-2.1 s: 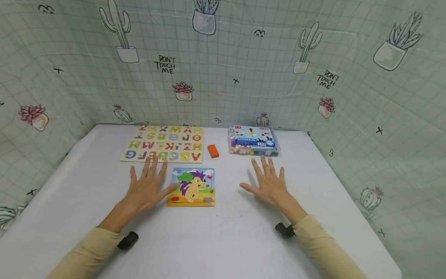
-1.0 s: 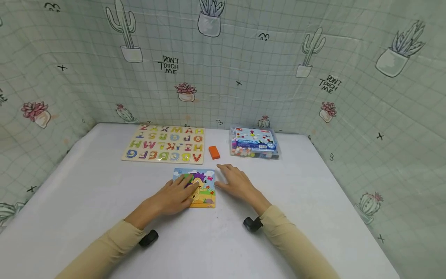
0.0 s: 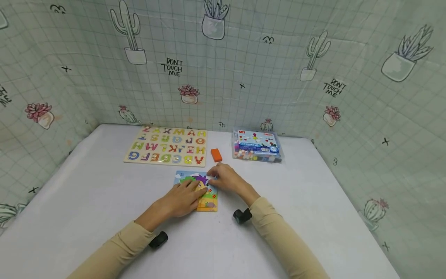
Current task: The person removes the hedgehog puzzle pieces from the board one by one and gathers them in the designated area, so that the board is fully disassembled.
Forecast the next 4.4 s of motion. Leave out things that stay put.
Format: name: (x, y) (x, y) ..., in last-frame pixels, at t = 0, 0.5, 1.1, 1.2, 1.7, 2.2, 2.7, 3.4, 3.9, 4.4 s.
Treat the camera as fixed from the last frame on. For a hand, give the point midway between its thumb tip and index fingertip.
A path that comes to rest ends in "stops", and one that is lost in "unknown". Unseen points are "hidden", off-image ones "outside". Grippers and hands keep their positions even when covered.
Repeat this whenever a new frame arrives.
sky and pink butterfly puzzle piece: (210, 180) (210, 180) (210, 180) (210, 180) (211, 179) (211, 180) (233, 179) (268, 182) stops
right hand: (210, 178) (210, 176) (211, 176) (211, 177) (212, 179) (213, 178) (237, 177) (273, 180) (272, 180) (264, 178)

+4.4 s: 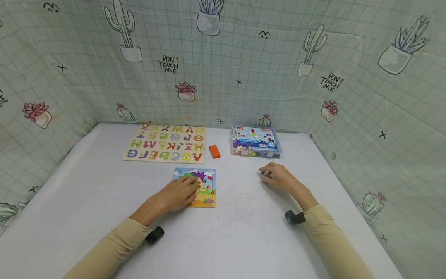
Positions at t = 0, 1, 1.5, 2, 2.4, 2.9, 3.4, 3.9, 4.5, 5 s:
green leaves and purple spikes puzzle piece: (195, 174) (195, 174) (195, 174) (195, 175) (195, 175) (196, 174) (199, 173) (230, 173) (249, 175) (250, 175)
right hand: (262, 174) (208, 173) (201, 173) (200, 174) (200, 174) (200, 174) (206, 172) (236, 172) (255, 173) (256, 173)

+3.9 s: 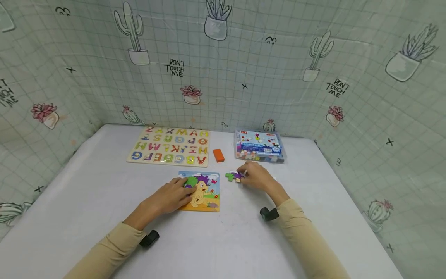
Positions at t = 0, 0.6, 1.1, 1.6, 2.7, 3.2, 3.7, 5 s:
green leaves and purple spikes puzzle piece: (234, 177) (253, 179) stops
sky and treetop corner puzzle piece: (185, 175) (185, 175) (185, 175) (185, 175) (185, 175) (185, 175) (184, 178) (215, 178)
right hand: (240, 176) (259, 178) (260, 178) (256, 177) (200, 176) (190, 177) (190, 176) (218, 175)

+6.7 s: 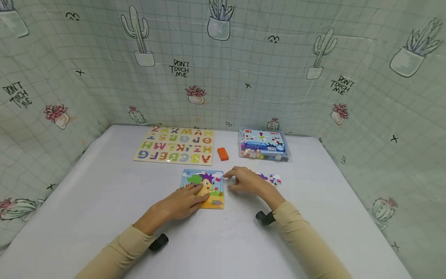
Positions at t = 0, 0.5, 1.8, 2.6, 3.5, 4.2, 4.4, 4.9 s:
hedgehog snout and flower puzzle piece: (216, 190) (216, 190) (215, 189) (224, 187) (273, 194) (277, 193) stops
right hand: (227, 182) (217, 185) (216, 187) (229, 186) (277, 195) (280, 194) (280, 194) (267, 192)

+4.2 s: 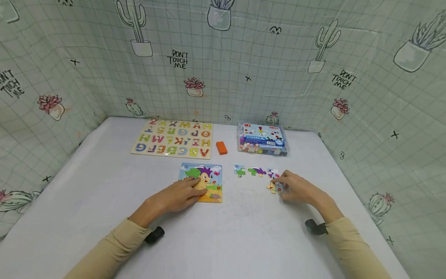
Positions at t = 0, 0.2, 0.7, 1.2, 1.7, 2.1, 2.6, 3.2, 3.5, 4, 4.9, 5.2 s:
tan hedgehog body puzzle piece: hidden hidden (200, 184) (200, 184) (200, 184) (199, 183) (200, 183) (200, 183) (202, 182) (214, 184) (259, 190) (259, 188)
left hand: (204, 194) (203, 194) (199, 194) (195, 194) stops
right hand: (278, 188) (278, 189) (265, 186) (237, 182) (210, 180) (202, 180) (203, 180) (202, 180) (204, 179) (218, 182) (262, 190) (263, 188)

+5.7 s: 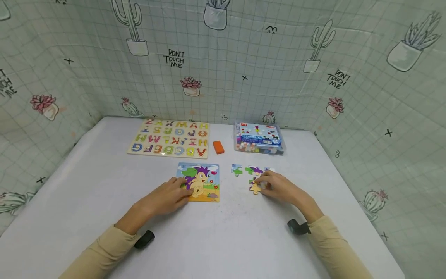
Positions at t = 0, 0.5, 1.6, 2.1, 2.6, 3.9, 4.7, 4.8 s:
purple spikes and red flowers puzzle piece: hidden (184, 182) (184, 182) (184, 182) (184, 181) (219, 179) (240, 186) (239, 186)
left hand: (193, 195) (196, 197) (200, 202) stops
right hand: (259, 186) (246, 185) (192, 179) (190, 178) (190, 178) (222, 177) (243, 184) (243, 184)

